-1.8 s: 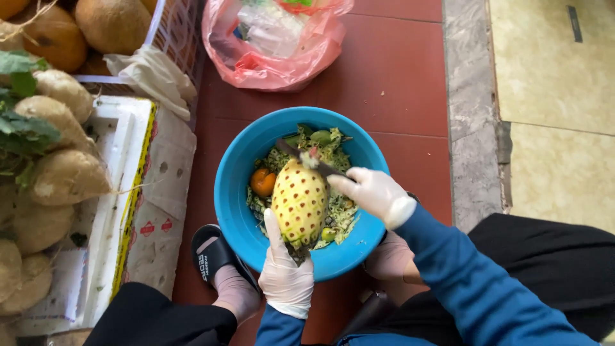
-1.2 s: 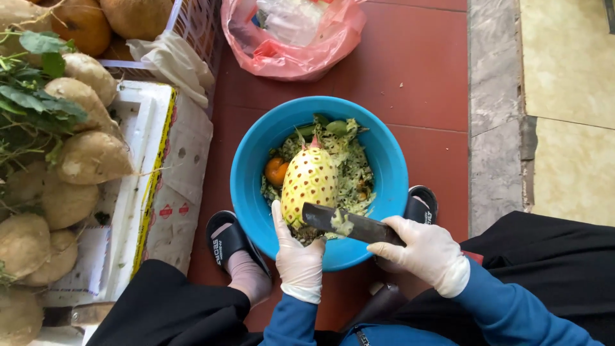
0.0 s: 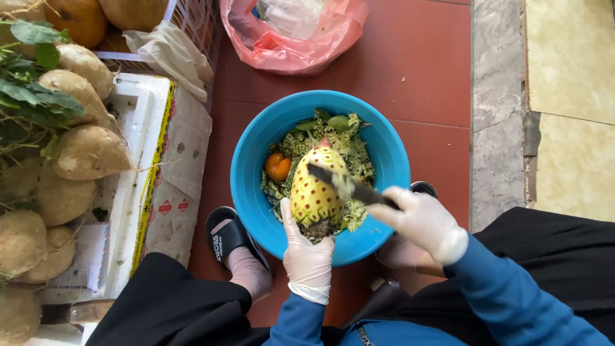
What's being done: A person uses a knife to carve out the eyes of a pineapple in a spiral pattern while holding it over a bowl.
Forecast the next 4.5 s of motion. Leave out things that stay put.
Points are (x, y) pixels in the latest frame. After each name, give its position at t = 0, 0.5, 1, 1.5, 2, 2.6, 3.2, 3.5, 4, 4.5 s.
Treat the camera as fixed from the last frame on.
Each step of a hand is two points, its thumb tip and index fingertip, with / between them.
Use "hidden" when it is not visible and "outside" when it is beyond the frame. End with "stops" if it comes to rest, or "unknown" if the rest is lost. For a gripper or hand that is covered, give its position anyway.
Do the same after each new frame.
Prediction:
dark-bladed knife with red handle: (357, 189) (357, 157) (347, 194) (361, 152) (355, 171) (369, 180) (377, 186) (373, 179) (375, 168) (357, 142)
right hand: (374, 216)/(380, 205) (375, 186)/(373, 179) (357, 214)/(376, 202) (376, 173)/(379, 188) (366, 187)/(381, 186) (382, 199)/(389, 196) (393, 205)/(397, 195) (384, 197)/(398, 196) (397, 185)/(395, 200) (376, 159)/(378, 175)

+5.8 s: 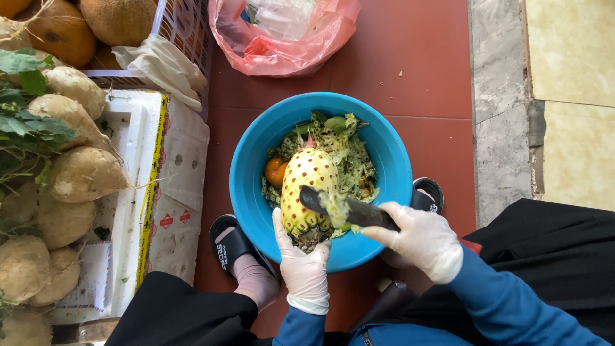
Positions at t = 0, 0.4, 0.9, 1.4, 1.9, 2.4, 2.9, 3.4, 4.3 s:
peeled pineapple: (309, 192) (308, 195) (308, 194) (310, 193) (314, 198) (324, 203) (321, 201) (314, 200) (319, 204)
dark-bladed knife with red handle: (357, 212) (365, 171) (364, 223) (364, 211) (371, 190) (365, 166) (378, 193) (349, 169) (377, 195)
left hand: (326, 249)/(275, 211) (324, 248)/(278, 212) (319, 244)/(283, 215) (319, 245)/(287, 215) (324, 255)/(288, 213) (329, 265)/(288, 211) (326, 263)/(285, 213) (320, 261)/(280, 211) (325, 263)/(280, 213)
right hand: (368, 232)/(382, 211) (384, 192)/(385, 201) (376, 245)/(387, 223) (378, 229)/(385, 219) (388, 210)/(391, 212) (381, 192)/(389, 195) (392, 216)/(397, 201) (364, 187)/(373, 191) (391, 215)/(394, 207)

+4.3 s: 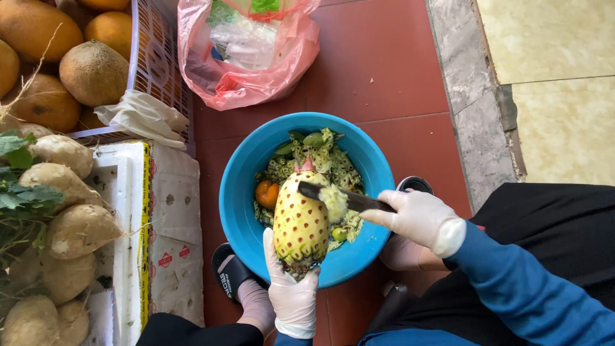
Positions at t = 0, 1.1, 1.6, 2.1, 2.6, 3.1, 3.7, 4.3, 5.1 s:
dark-bladed knife with red handle: (354, 201) (353, 205) (355, 211) (350, 159) (345, 215) (339, 214) (333, 212) (319, 221) (322, 182)
left hand: (316, 276)/(265, 235) (309, 273)/(279, 236) (317, 274)/(270, 234) (312, 271)/(272, 235) (299, 260)/(292, 252) (303, 265)/(289, 246) (311, 265)/(281, 241) (317, 263)/(275, 240) (314, 266)/(265, 238)
right hand: (369, 217)/(373, 210) (367, 220)/(370, 215) (370, 230)/(382, 212) (365, 168)/(357, 185) (364, 230)/(364, 221) (352, 232)/(364, 213) (348, 232)/(361, 213) (336, 241)/(346, 220) (337, 202)/(348, 191)

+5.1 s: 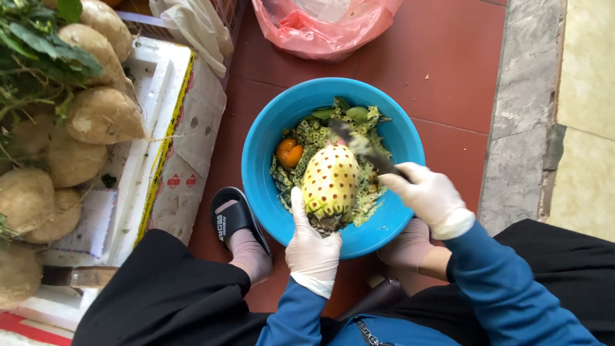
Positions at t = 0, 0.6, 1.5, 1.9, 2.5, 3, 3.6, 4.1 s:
peeled pineapple: (330, 184) (322, 183) (323, 190) (328, 193) (323, 202) (324, 187) (325, 183) (328, 180)
dark-bladed knife with red handle: (373, 156) (356, 217) (363, 229) (371, 175) (367, 185) (427, 178) (438, 192) (435, 180)
left hand: (331, 236)/(290, 192) (328, 229)/(286, 197) (332, 233)/(292, 199) (314, 224)/(301, 193) (297, 208)/(301, 186) (328, 230)/(289, 197) (330, 232)/(291, 195) (334, 229)/(295, 193)
right hand: (385, 182)/(392, 175) (368, 240)/(385, 217) (372, 250)/(391, 227) (374, 200)/(394, 198) (390, 211)/(382, 197) (440, 183)/(441, 195) (452, 195)/(457, 199) (470, 203)/(442, 174)

